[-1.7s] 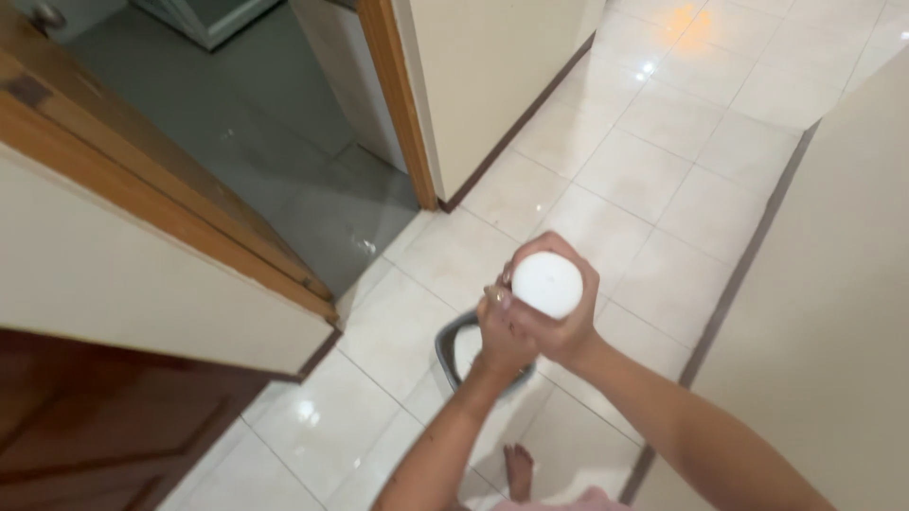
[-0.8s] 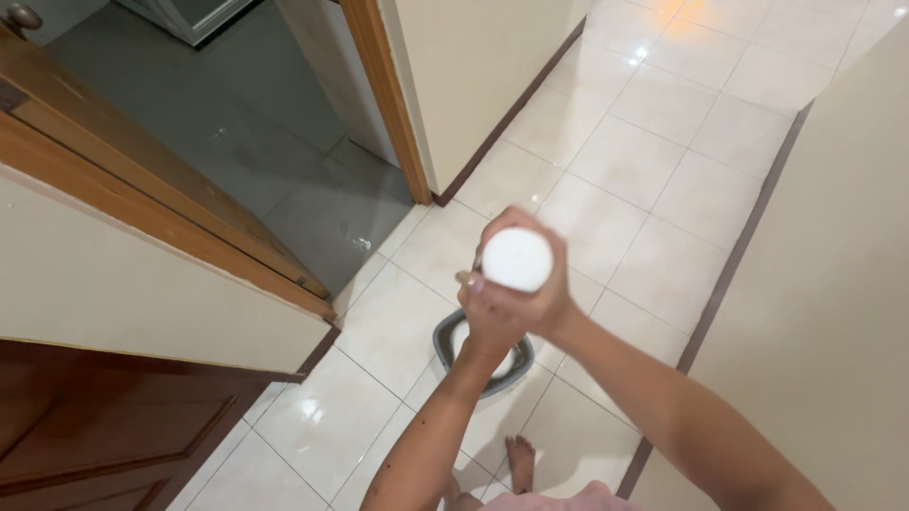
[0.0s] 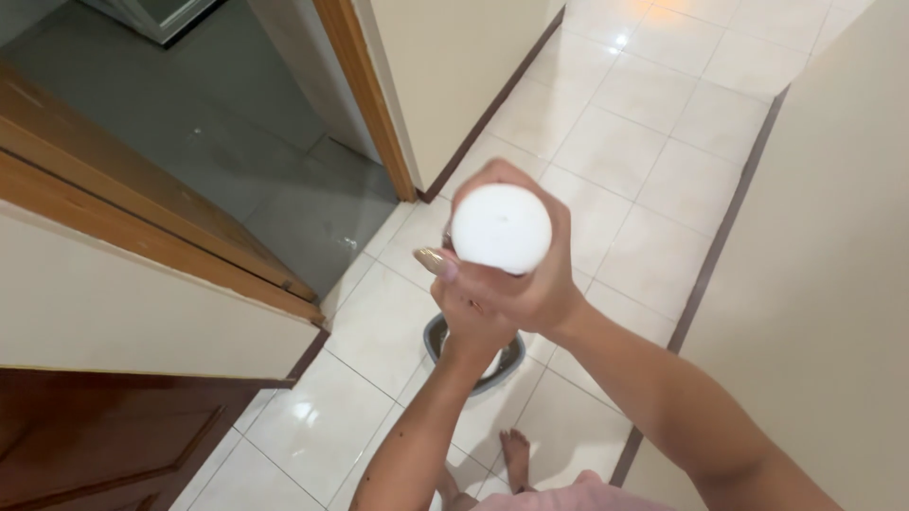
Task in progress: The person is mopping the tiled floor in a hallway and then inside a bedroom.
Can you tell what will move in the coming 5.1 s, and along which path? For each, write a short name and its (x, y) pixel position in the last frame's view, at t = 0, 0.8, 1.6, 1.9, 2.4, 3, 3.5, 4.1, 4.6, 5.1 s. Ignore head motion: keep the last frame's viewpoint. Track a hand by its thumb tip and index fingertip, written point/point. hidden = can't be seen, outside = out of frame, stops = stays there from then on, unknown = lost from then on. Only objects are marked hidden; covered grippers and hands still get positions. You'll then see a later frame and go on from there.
flat mop with white handle: (500, 230) (540, 273) outside (717, 233) (519, 281) (494, 275) (482, 285) outside outside outside
left hand: (528, 276)/(499, 241) (544, 300)/(522, 264) outside (684, 224)/(690, 187) (534, 316)/(547, 301) (507, 352)/(527, 309) (490, 337)/(503, 318) outside outside outside
right hand: (450, 265)/(462, 233) (496, 286)/(514, 269) outside outside (542, 349)/(544, 344) (525, 407)/(517, 354) (488, 404)/(478, 357) outside outside unknown

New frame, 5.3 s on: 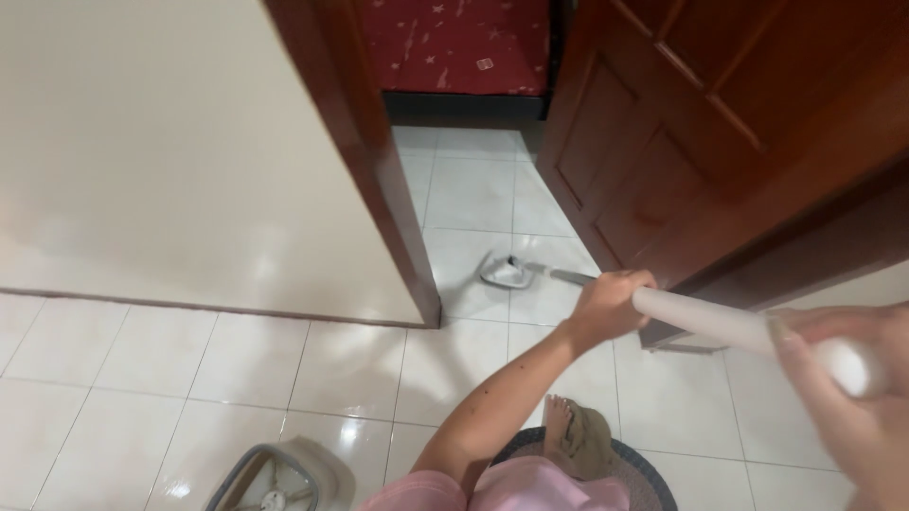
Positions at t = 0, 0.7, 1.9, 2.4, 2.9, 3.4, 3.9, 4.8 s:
flat mop with white handle: (656, 302) (514, 215) (457, 81) (481, 75) (581, 38) (491, 51) (382, 29) (364, 5)
left hand: (647, 302)/(653, 290) (536, 249)/(535, 235) (500, 110)/(493, 98) (529, 108)/(510, 85) (579, 67)/(574, 60) (528, 84)/(521, 74) (441, 66)/(423, 43) (417, 30)/(406, 20)
right hand: (787, 333)/(805, 343) (598, 269)/(596, 258) (542, 81)/(519, 77) (596, 54)/(577, 56) (659, 10)/(636, 2) (582, 47)/(571, 43) (446, 55)/(424, 45) (422, 1)/(413, 3)

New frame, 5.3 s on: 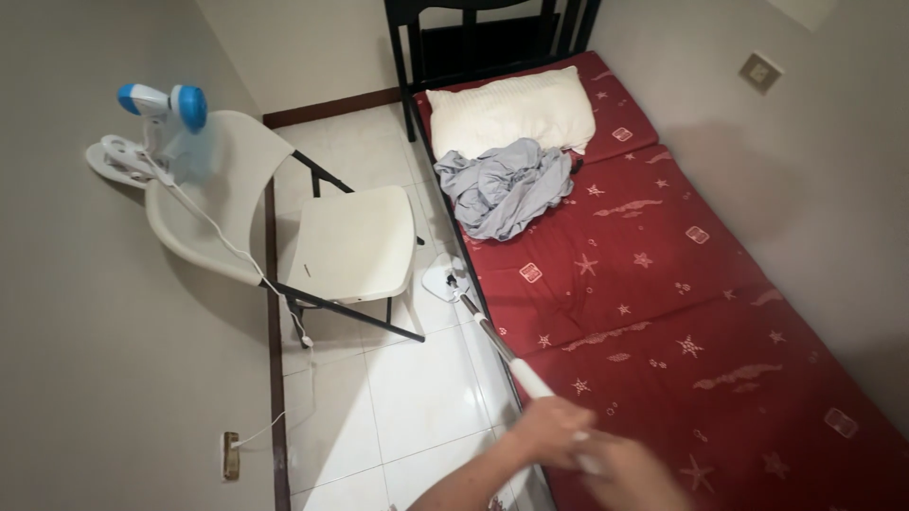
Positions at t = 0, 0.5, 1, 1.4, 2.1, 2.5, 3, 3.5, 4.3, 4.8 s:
flat mop with white handle: (508, 355) (517, 358) (486, 354) (494, 374) (465, 326) (533, 393) (470, 343) (546, 408) (499, 371) (447, 288)
left hand: (583, 455)/(578, 431) (606, 427)/(595, 411) (553, 437)/(541, 423) (564, 455)/(562, 440) (480, 410)/(477, 356) (554, 431)/(553, 399) (494, 403)/(474, 358) (560, 436)/(563, 414) (557, 431)/(536, 420) (456, 350)/(460, 321)
right hand: (593, 468)/(576, 442) (623, 412)/(631, 412) (559, 440)/(560, 423) (584, 454)/(581, 436) (518, 414)/(515, 381) outside/(636, 469) (525, 436)/(516, 399) outside/(628, 479) (566, 487)/(549, 436) (455, 363)/(455, 359)

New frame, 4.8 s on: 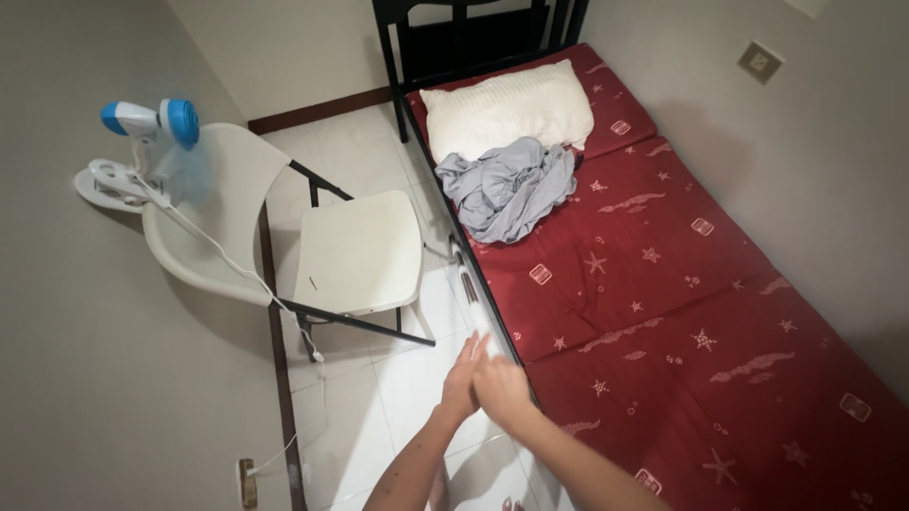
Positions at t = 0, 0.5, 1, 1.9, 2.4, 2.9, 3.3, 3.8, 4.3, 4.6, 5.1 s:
flat mop with white handle: (474, 302) (497, 362) (501, 345) (440, 408) outside (437, 425) outside (454, 407) outside (477, 509) (476, 435)
left hand: (487, 368)/(491, 337) (548, 413)/(531, 405) (525, 438)/(520, 392) outside/(451, 469) outside outside/(431, 468) outside outside/(436, 468) outside outside outside/(522, 469)
right hand: (490, 384)/(489, 379) (545, 481)/(536, 430) (539, 439)/(527, 415) outside/(458, 500) outside outside outside outside/(477, 471) outside outside outside

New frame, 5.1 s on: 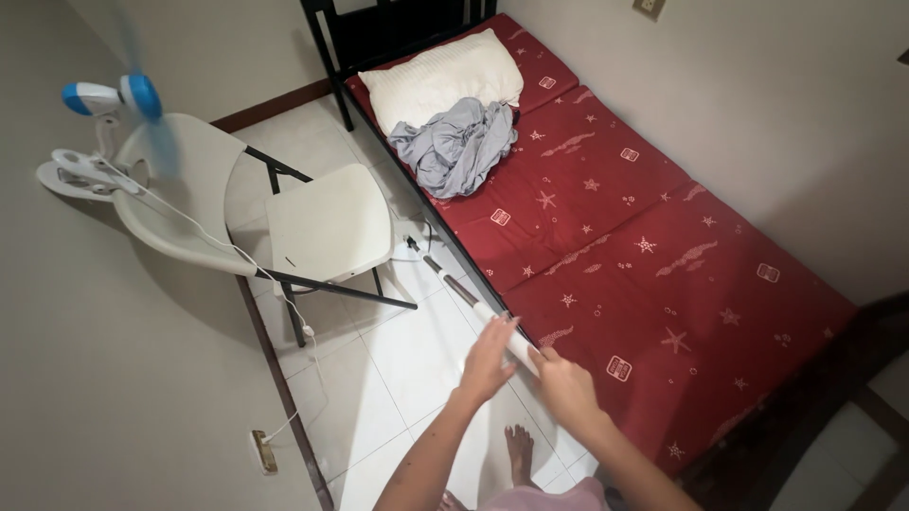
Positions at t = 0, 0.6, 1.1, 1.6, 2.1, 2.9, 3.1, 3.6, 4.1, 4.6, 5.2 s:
flat mop with white handle: (476, 305) (483, 298) (477, 302) (476, 304) (458, 290) (440, 293) (436, 298) (410, 352) (423, 297) (430, 337) (416, 287)
left hand: (518, 365)/(516, 320) (522, 342)/(520, 313) (534, 358)/(532, 338) (534, 354)/(534, 334) (510, 355)/(500, 307) (457, 395)/(436, 349) (445, 411)/(412, 363) (466, 381)/(461, 365) (444, 357)/(453, 328) (502, 402)/(483, 370) (429, 335)/(439, 306)
right hand: (536, 380)/(531, 351) (533, 343)/(536, 337) (539, 373)/(531, 350) (541, 356)/(541, 341) (521, 353)/(507, 336) (469, 376)/(466, 347) (467, 373)/(459, 345) (414, 410)/(417, 399) (430, 368)/(433, 359) (445, 390)/(451, 386) (425, 338)/(426, 325)

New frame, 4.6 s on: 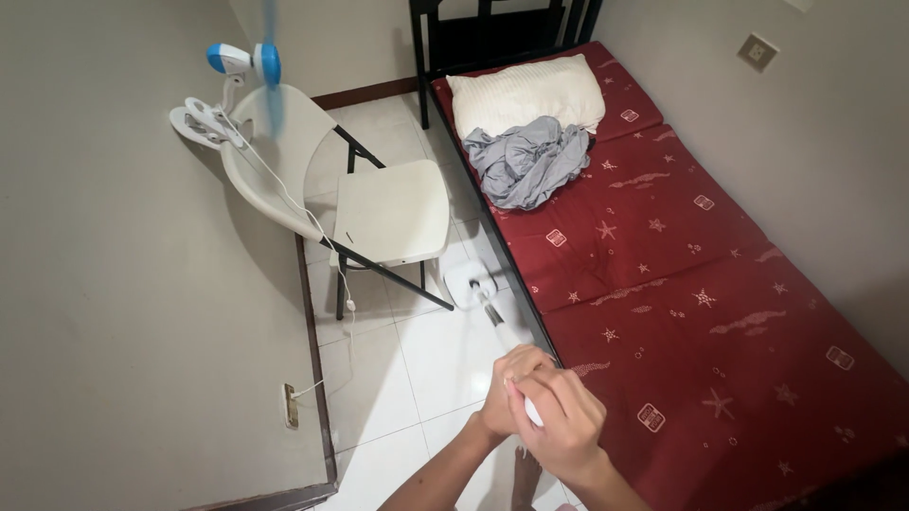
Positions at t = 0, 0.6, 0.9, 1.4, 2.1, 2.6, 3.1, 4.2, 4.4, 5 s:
flat mop with white handle: (501, 329) (482, 283) (494, 301) (488, 300) (512, 316) (521, 268) (513, 232) (486, 110) (466, 81) (475, 73)
left hand: (560, 408)/(544, 375) (483, 333)/(499, 307) (523, 349)/(528, 327) (521, 350)/(519, 331) (553, 362)/(548, 335) (538, 295)/(537, 293) (535, 282)/(525, 256) (512, 158)/(514, 131) (495, 130)/(488, 104) (516, 101)/(511, 95)
right hand: (510, 382)/(520, 378) (482, 334)/(486, 321) (500, 358)/(510, 341) (488, 347)/(494, 341) (546, 394)/(542, 372) (544, 327)/(546, 321) (534, 293)/(533, 285) (519, 140)/(514, 129) (496, 118)/(488, 105) (521, 94)/(513, 89)

